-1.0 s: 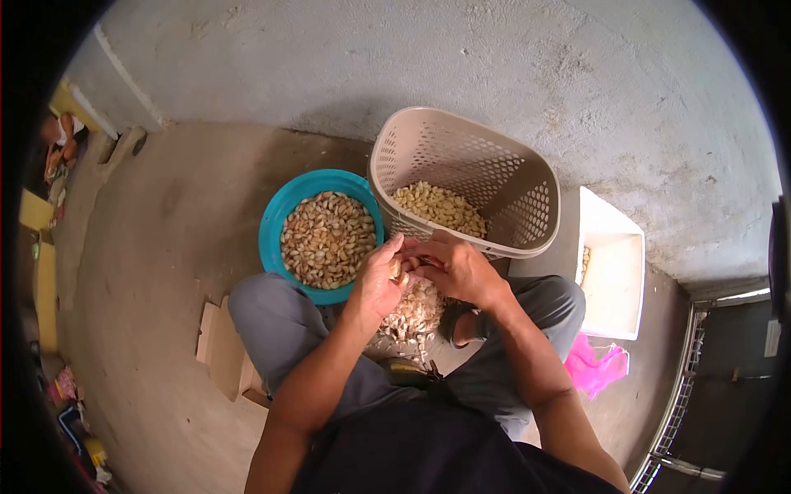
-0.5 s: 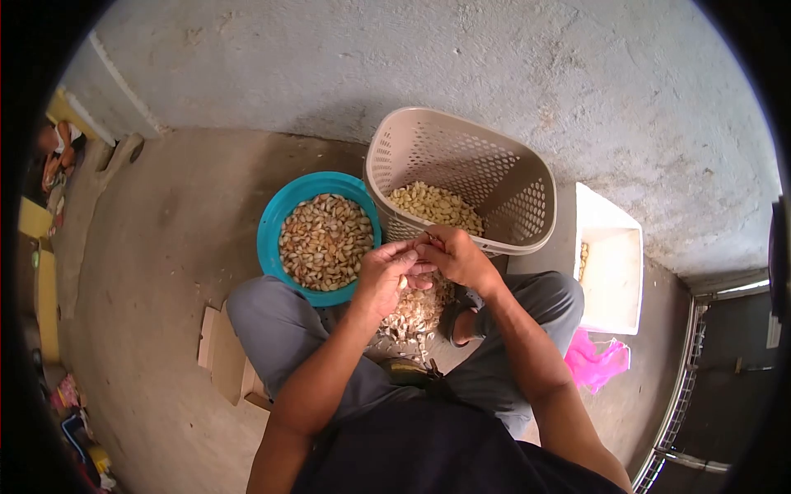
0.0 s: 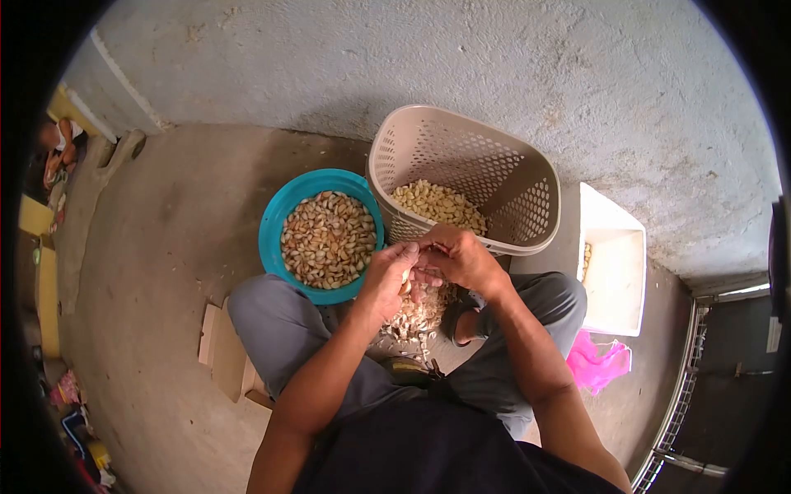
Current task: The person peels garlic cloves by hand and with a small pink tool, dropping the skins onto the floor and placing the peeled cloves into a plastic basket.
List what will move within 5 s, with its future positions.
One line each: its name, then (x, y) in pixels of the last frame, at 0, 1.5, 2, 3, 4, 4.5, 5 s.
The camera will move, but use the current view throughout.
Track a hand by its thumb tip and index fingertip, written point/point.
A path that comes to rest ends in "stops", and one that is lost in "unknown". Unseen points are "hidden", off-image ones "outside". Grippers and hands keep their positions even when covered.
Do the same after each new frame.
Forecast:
garlic clove: (417, 253) (408, 262) (401, 269) (423, 253) (426, 247) (430, 253) (424, 254)
left hand: (417, 247)/(430, 250) (404, 255)/(412, 252) (402, 255)/(409, 256) (421, 255)/(424, 258) (424, 250)/(425, 251) (433, 255)/(435, 252) (422, 257)/(426, 258)
right hand: (424, 261)/(417, 245) (415, 268)/(427, 264) (411, 280)/(418, 265) (430, 262)/(436, 251) (434, 254)/(439, 244) (437, 259)/(441, 248) (431, 257)/(433, 250)

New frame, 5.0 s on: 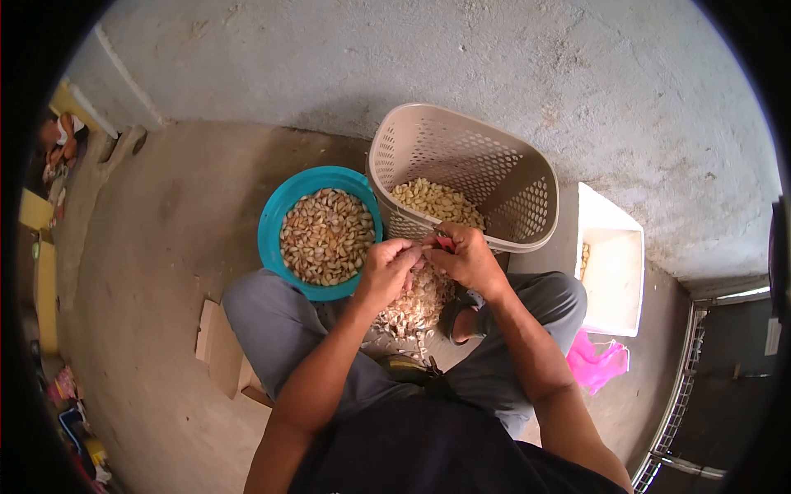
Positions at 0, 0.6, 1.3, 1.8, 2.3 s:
small pink-red handled knife: (444, 243) (440, 249) (439, 256) (463, 265) (486, 245)
garlic clove: (421, 248) (417, 251) (410, 243) (435, 229) (449, 209)
left hand: (420, 251)/(424, 253) (416, 251)/(423, 254) (405, 242)/(408, 250) (411, 244)/(414, 251) (431, 261)/(429, 263)
right hand: (429, 251)/(431, 245) (428, 255)/(433, 248) (413, 242)/(416, 239) (443, 219)/(437, 232) (464, 214)/(465, 192)

